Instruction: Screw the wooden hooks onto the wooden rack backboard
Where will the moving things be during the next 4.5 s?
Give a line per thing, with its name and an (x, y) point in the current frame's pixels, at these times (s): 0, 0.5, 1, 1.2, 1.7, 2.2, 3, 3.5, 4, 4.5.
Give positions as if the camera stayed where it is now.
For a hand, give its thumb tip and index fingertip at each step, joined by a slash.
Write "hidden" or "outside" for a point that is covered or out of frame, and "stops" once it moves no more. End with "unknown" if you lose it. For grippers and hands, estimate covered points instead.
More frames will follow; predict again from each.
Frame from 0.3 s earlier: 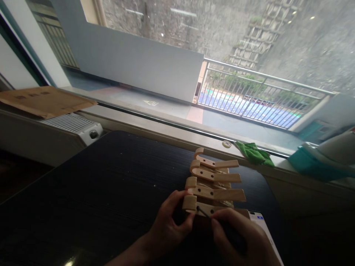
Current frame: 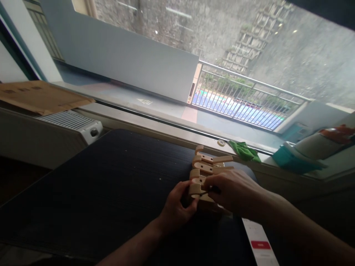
black-handled screwdriver: (211, 191) (203, 192) (201, 194) (204, 191) (204, 193) (207, 194) (224, 194) (219, 195) stops
right hand: (212, 193)/(210, 194) (203, 187)/(211, 190) (206, 196)/(202, 197) (203, 187)/(210, 189) (210, 193)/(209, 195) (214, 198)/(212, 197) (231, 194)/(232, 200) (224, 193)/(222, 196) (224, 196)/(226, 198) (220, 191)/(227, 194)

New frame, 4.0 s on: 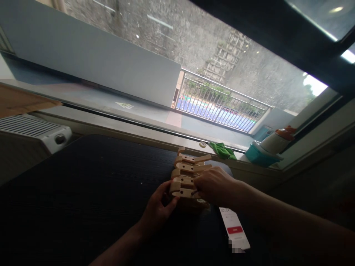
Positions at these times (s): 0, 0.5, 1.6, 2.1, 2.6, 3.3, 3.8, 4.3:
wooden rack with four hooks: (190, 180) (191, 180) (189, 191) (189, 198) (183, 198) (161, 232) (166, 240) (170, 248)
black-handled screwdriver: (197, 191) (197, 190) (206, 211) (218, 201) (228, 192) (197, 220) (221, 265) (211, 249)
left hand: (177, 197)/(175, 183) (177, 198)/(175, 183) (168, 192)/(170, 185) (165, 186)/(168, 185) (167, 199)/(171, 189) (172, 197)/(176, 177) (196, 194)/(191, 189) (195, 225)/(193, 205)
right hand: (201, 191)/(203, 193) (197, 187)/(204, 189) (208, 211)/(206, 206) unknown

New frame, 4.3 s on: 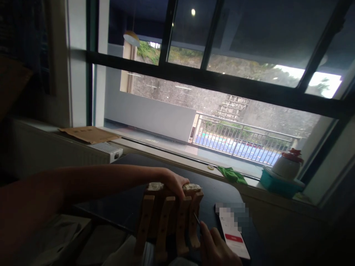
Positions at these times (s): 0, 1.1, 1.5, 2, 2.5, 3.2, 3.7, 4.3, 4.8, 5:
wooden rack with four hooks: (171, 214) (172, 220) (171, 221) (171, 223) (170, 222) (171, 219) (171, 216) (171, 217) (171, 216) (172, 219)
black-handled screwdriver: (200, 224) (201, 225) (202, 225) (201, 224) (201, 224) (208, 238) (210, 230) (205, 230) (204, 226) (204, 226)
left hand: (188, 199)/(189, 192) (185, 215)/(190, 192) (187, 214)/(190, 195) (187, 214)/(191, 194) (187, 214)/(191, 193) (187, 210)/(189, 191) (185, 204)/(189, 191) stops
right hand: (207, 237)/(201, 224) (210, 237)/(202, 225) (207, 235)/(201, 227) (210, 246)/(199, 224) (206, 238)/(200, 224) (209, 236)/(206, 233) (214, 249)/(211, 227) (211, 248)/(208, 228) (219, 251)/(206, 226) (220, 250)/(205, 226)

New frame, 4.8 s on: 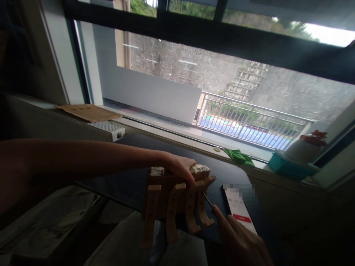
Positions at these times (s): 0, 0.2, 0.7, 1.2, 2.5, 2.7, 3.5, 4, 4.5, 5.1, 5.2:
wooden rack with four hooks: (177, 197) (179, 199) (176, 202) (178, 203) (178, 203) (178, 204) (178, 203) (176, 196) stops
left hand: (194, 186)/(197, 171) (195, 188)/(198, 172) (195, 193)/(198, 175) (196, 194)/(199, 175) (196, 193)/(199, 175) (196, 194)/(198, 175) (197, 193)/(199, 174) (193, 183)/(195, 171) (193, 183)/(196, 170) (194, 186)/(196, 171) (194, 187)/(196, 171)
right hand: (229, 232)/(215, 208) (231, 233)/(215, 209) (219, 226)/(215, 211) (216, 224)/(213, 212) (220, 225)/(208, 205) (214, 214)/(208, 206) (214, 209)/(208, 206) (225, 223)/(223, 208) (220, 223)/(216, 205) (227, 225)/(216, 204) (226, 220)/(218, 204)

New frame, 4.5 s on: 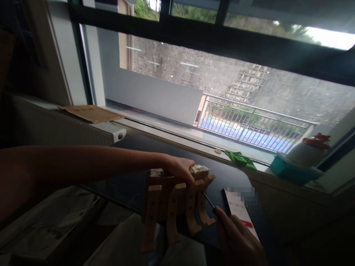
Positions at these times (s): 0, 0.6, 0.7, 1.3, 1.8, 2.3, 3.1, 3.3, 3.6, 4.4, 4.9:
wooden rack with four hooks: (176, 199) (178, 200) (176, 201) (178, 207) (178, 207) (178, 207) (178, 207) (179, 206) (179, 205) (176, 200) (177, 203)
black-handled screwdriver: (215, 209) (215, 208) (217, 209) (217, 218) (214, 213) (216, 215) (210, 208) (210, 206) (213, 212) (216, 221) (210, 219)
left hand: (193, 186)/(197, 173) (194, 189)/(196, 173) (194, 190)/(196, 174) (196, 197)/(198, 177) (196, 197)/(198, 177) (196, 196)/(197, 177) (196, 197)/(197, 177) (196, 197)/(199, 178) (196, 196)/(197, 177) (194, 187)/(197, 173) (195, 191)/(198, 174)
right hand: (220, 228)/(217, 209) (227, 230)/(216, 208) (226, 225)/(218, 208) (220, 224)/(218, 214) (222, 229)/(215, 213) (218, 223)/(213, 208) (219, 223)/(211, 207) (217, 222)/(209, 207) (216, 211)/(209, 214) (220, 236)/(217, 218) (220, 242)/(211, 221)

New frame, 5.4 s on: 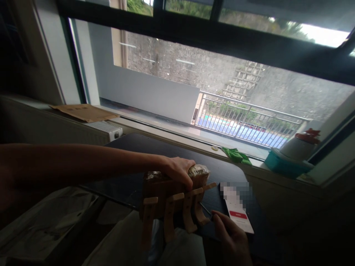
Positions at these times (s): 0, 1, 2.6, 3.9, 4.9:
wooden rack with four hooks: (174, 201) (173, 195) (166, 184) (161, 168) (160, 171)
black-handled screwdriver: (212, 216) (210, 213) (197, 179) (189, 164) (189, 159)
left hand: (191, 191)/(194, 174) (190, 183)/(193, 170) (177, 164)/(182, 159) (166, 148)/(173, 143) (163, 150)/(172, 146)
right hand: (216, 216)/(211, 215) (213, 219)/(209, 207) (206, 186)/(199, 189) (190, 162)/(191, 166) (187, 161)/(189, 161)

